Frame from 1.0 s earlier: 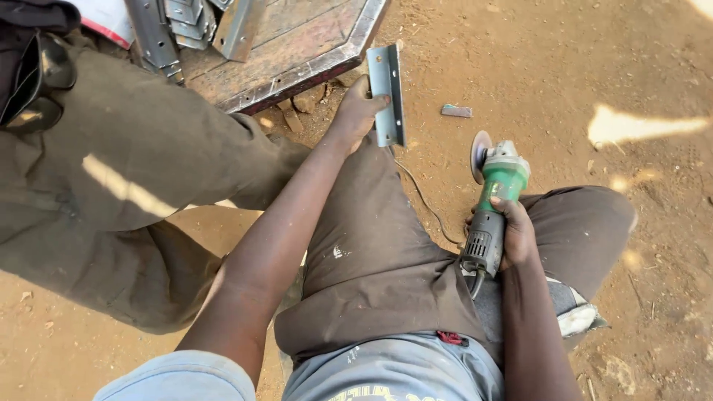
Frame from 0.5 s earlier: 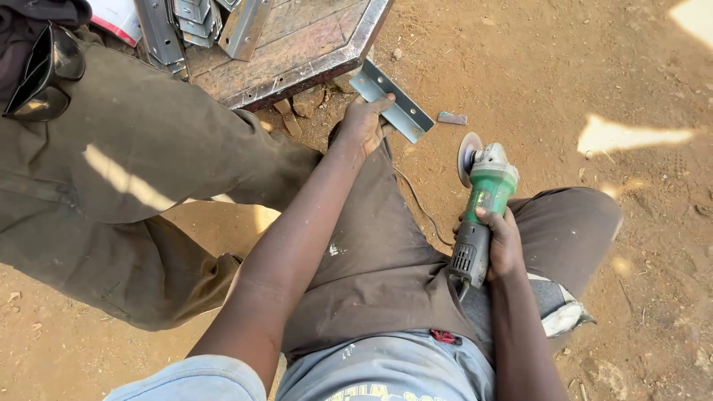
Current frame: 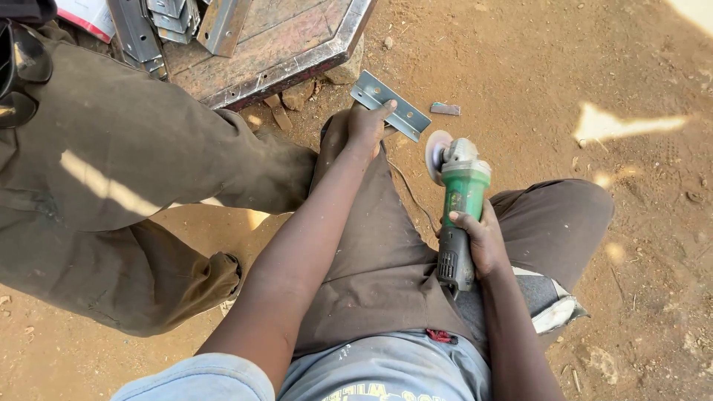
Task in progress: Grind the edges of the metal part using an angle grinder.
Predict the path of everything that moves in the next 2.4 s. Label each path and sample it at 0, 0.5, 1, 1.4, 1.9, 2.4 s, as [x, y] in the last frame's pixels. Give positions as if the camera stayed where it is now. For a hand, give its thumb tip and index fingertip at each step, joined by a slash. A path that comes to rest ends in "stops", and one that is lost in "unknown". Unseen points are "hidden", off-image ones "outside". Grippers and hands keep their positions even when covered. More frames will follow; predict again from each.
metal angle bracket with holes: [391, 106] [389, 109] [396, 116] [397, 114] [392, 112] [395, 170]
left hand: [394, 103]/[373, 95] [393, 104]/[374, 99] [398, 112]/[385, 111] [396, 109]/[386, 110] [391, 103]/[381, 103] [402, 157]/[398, 156]
right hand: [450, 214]/[462, 203] [437, 210]/[459, 206] [442, 204]/[473, 198] [442, 202]/[469, 197] [460, 204]/[464, 197] [454, 203]/[463, 201]

